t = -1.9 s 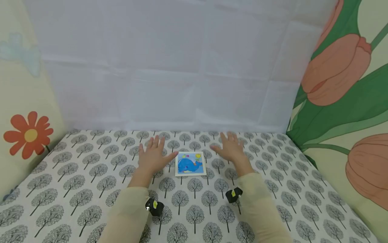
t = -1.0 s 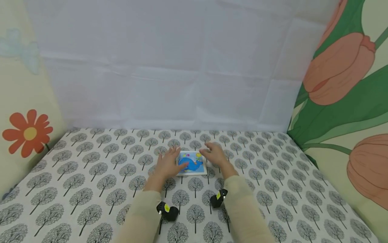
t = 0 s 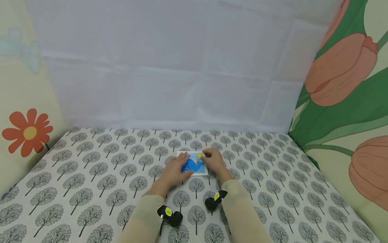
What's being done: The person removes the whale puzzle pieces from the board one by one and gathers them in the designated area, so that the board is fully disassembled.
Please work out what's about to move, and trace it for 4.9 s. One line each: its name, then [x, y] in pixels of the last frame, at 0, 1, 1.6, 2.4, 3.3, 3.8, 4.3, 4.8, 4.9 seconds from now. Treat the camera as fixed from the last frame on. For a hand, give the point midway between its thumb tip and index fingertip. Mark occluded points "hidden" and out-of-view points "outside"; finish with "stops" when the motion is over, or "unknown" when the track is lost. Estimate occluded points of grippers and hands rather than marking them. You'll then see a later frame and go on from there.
puzzle piece with yellow sun: [199, 156] [199, 156] [200, 156] [200, 155] [200, 154] [201, 152] [209, 150] [221, 148] [223, 148]
right hand: [190, 153] [189, 155] [189, 154] [189, 154] [189, 150] [191, 148] [198, 147] [211, 144] [214, 144]

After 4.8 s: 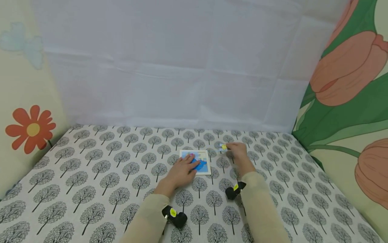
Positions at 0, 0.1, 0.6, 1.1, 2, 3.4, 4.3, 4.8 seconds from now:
puzzle piece with yellow sun: [224, 147] [226, 147] [239, 147] [248, 150] [251, 153] stops
right hand: [214, 144] [217, 143] [229, 143] [238, 146] [242, 148] [235, 143] [205, 145] [193, 148]

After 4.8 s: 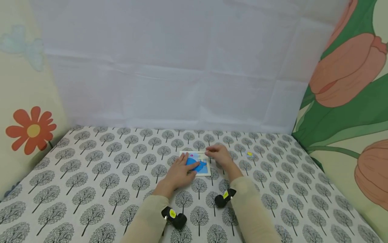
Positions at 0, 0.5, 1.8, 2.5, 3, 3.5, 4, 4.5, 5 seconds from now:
puzzle piece with pink mark: [195, 156] [195, 156] [194, 156] [194, 155] [194, 155] [194, 155] [195, 154] [199, 149] [211, 145]
right hand: [193, 149] [189, 153] [187, 154] [187, 154] [187, 154] [187, 154] [188, 153] [192, 148] [204, 144]

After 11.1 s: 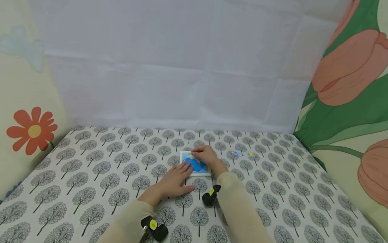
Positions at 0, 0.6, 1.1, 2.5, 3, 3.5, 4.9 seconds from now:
light blue corner puzzle piece: [186, 155] [186, 155] [186, 156] [186, 154] [192, 151] [203, 148] [222, 148]
right hand: [179, 151] [178, 152] [179, 152] [176, 149] [183, 147] [194, 145] [212, 144]

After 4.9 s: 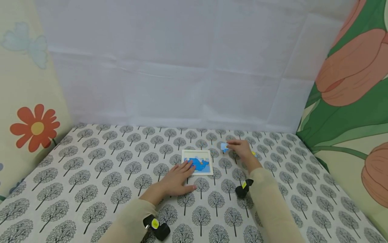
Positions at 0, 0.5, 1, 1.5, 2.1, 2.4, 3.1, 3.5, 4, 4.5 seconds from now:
right hand: [214, 143] [215, 146] [214, 147] [214, 147] [213, 147] [214, 146] [215, 143] [208, 145] [201, 149] [196, 154]

